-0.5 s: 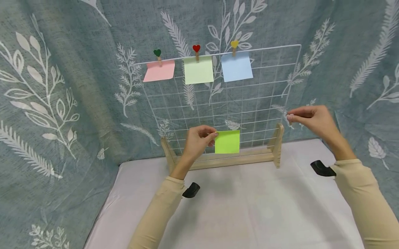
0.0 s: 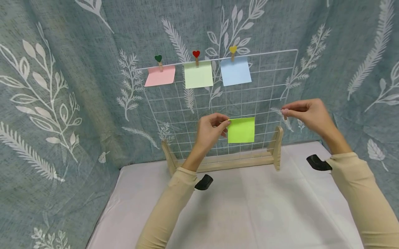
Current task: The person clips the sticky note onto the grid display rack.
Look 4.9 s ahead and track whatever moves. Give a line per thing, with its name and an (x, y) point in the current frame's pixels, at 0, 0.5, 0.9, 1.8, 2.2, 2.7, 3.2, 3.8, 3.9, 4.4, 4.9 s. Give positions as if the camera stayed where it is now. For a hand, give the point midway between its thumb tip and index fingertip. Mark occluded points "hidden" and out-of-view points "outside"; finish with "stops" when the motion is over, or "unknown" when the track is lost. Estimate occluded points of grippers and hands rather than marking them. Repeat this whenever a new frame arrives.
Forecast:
neon green sticky note: (241, 130) (256, 115) (265, 108) (273, 86) (270, 83) (270, 80) (268, 75) (268, 71) (269, 70) (270, 67) (273, 65)
wooden clip with pale pink heart: (284, 113) (287, 101) (286, 96) (287, 65) (289, 58) (280, 54) (274, 48) (269, 48) (268, 48) (268, 49) (268, 51)
left hand: (222, 122) (235, 104) (244, 96) (250, 78) (248, 76) (249, 72) (248, 67) (247, 63) (247, 63) (247, 59) (248, 60)
right hand: (272, 111) (274, 97) (273, 92) (273, 63) (276, 55) (268, 50) (263, 45) (258, 43) (258, 43) (257, 45) (258, 47)

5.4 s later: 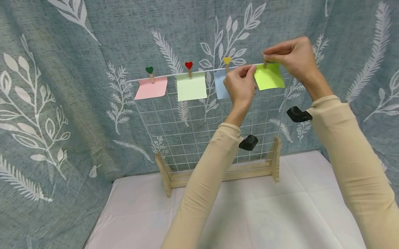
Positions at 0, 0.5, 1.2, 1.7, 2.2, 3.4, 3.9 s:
left hand: (245, 67) (245, 74) (246, 87) (241, 92) (237, 100) (223, 127) (216, 141)
right hand: (255, 56) (255, 57) (263, 68) (261, 77) (254, 90) (249, 125) (244, 139)

